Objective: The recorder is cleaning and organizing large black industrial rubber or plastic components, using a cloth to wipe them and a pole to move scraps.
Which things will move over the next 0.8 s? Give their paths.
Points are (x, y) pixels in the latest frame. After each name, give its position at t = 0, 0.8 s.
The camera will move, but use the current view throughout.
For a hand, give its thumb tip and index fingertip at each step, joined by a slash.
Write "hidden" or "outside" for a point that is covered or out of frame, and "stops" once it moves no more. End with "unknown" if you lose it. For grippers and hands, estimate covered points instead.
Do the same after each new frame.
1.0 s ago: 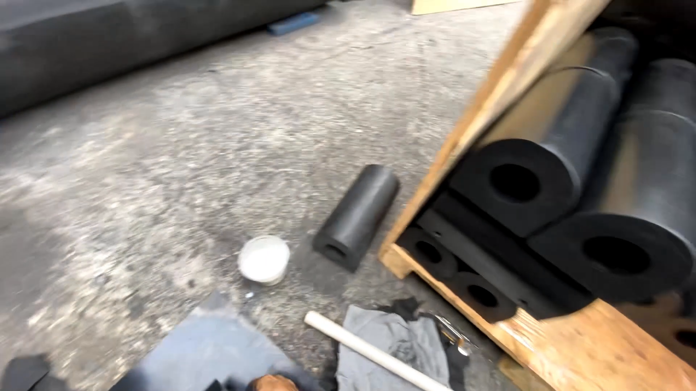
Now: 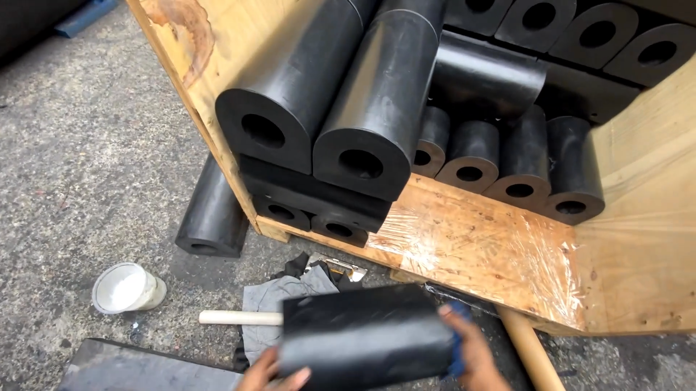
black D-shaped rubber block: (368, 337) (467, 261)
blue cloth: (458, 342) (427, 321)
left hand: (305, 370)/(296, 339) outside
right hand: (446, 311)/(436, 314) (438, 302)/(432, 300)

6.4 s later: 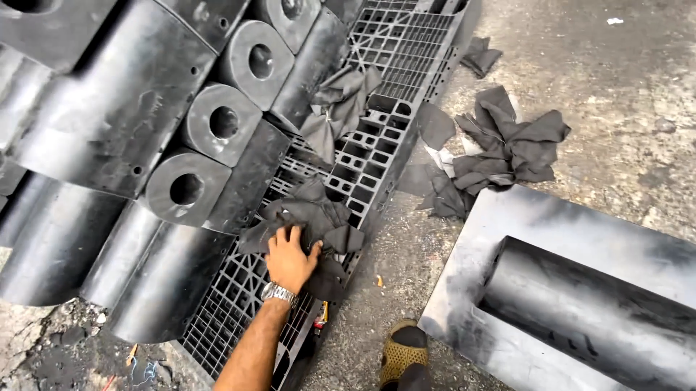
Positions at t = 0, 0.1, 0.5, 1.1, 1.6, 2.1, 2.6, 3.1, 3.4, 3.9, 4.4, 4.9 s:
black D-shaped rubber block: (593, 320) (593, 320) (593, 320) (593, 320) (604, 291) (566, 278) (555, 289) (538, 283) (593, 284) (571, 259) (549, 258) (552, 259)
large bundle of dark grey rags: (308, 230) (307, 231) (433, 243) (624, 296) (554, 275) (612, 322) (648, 334) (604, 290) (534, 270) (532, 293) (558, 290) (537, 270)
left hand: (319, 246)/(300, 225) (310, 236)/(299, 229) (359, 214)/(401, 219) (523, 227)/(531, 219) (484, 272)/(481, 266) (460, 278)/(457, 262) (477, 303)/(462, 264) (457, 251)/(449, 244) (488, 213)/(479, 225) (476, 205)/(468, 213) (458, 226)/(467, 225) (444, 220)/(456, 222)

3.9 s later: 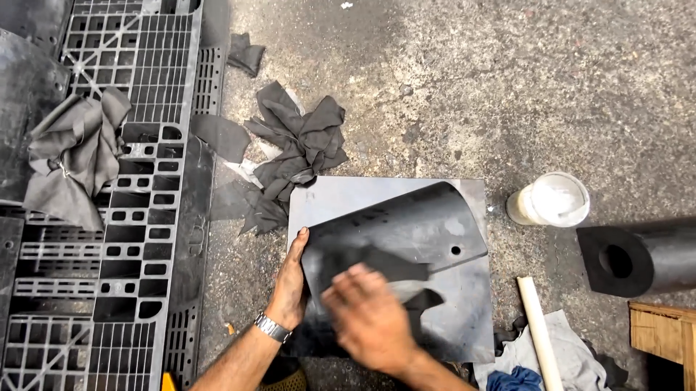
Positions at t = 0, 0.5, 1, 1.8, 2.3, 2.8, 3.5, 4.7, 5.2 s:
black D-shaped rubber block: (397, 244) (384, 249) (386, 250) (370, 246) (368, 257) (391, 286) (386, 276) (405, 268) (499, 238)
large bundle of dark grey rags: (375, 299) (389, 290) (370, 277) (460, 256) (441, 335) (482, 318) (464, 329) hidden (196, 364)
left hand: (300, 234)/(306, 237) (297, 257)/(310, 247) (280, 259)/(298, 251) (273, 238)/(275, 243) (428, 340)/(391, 267) (397, 379)/(334, 240) (387, 346)/(329, 241) unknown
right hand: (346, 324)/(333, 291) (366, 286)/(360, 259) (342, 291)/(336, 255) (457, 249)/(464, 215) (468, 327)/(453, 300) (471, 286)/(488, 227) (412, 279)/(419, 234) (353, 327)/(398, 265) (586, 251)/(582, 258)

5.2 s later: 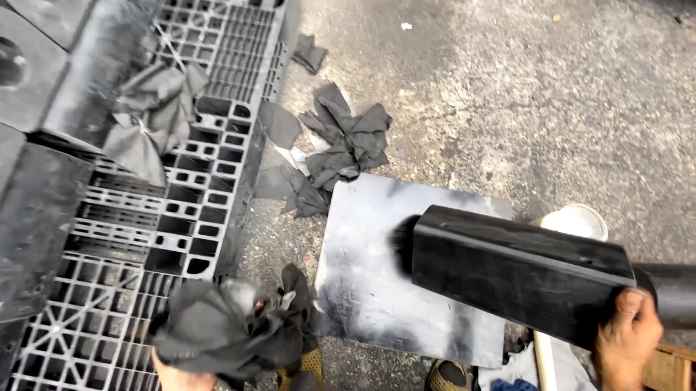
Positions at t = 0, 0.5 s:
black D-shaped rubber block: (527, 277) (491, 300)
large bundle of dark grey rags: (234, 326) (361, 248)
left hand: (212, 340)/(220, 322) (363, 245)/(378, 220)
right hand: (616, 300)/(610, 309) (582, 294)/(557, 307)

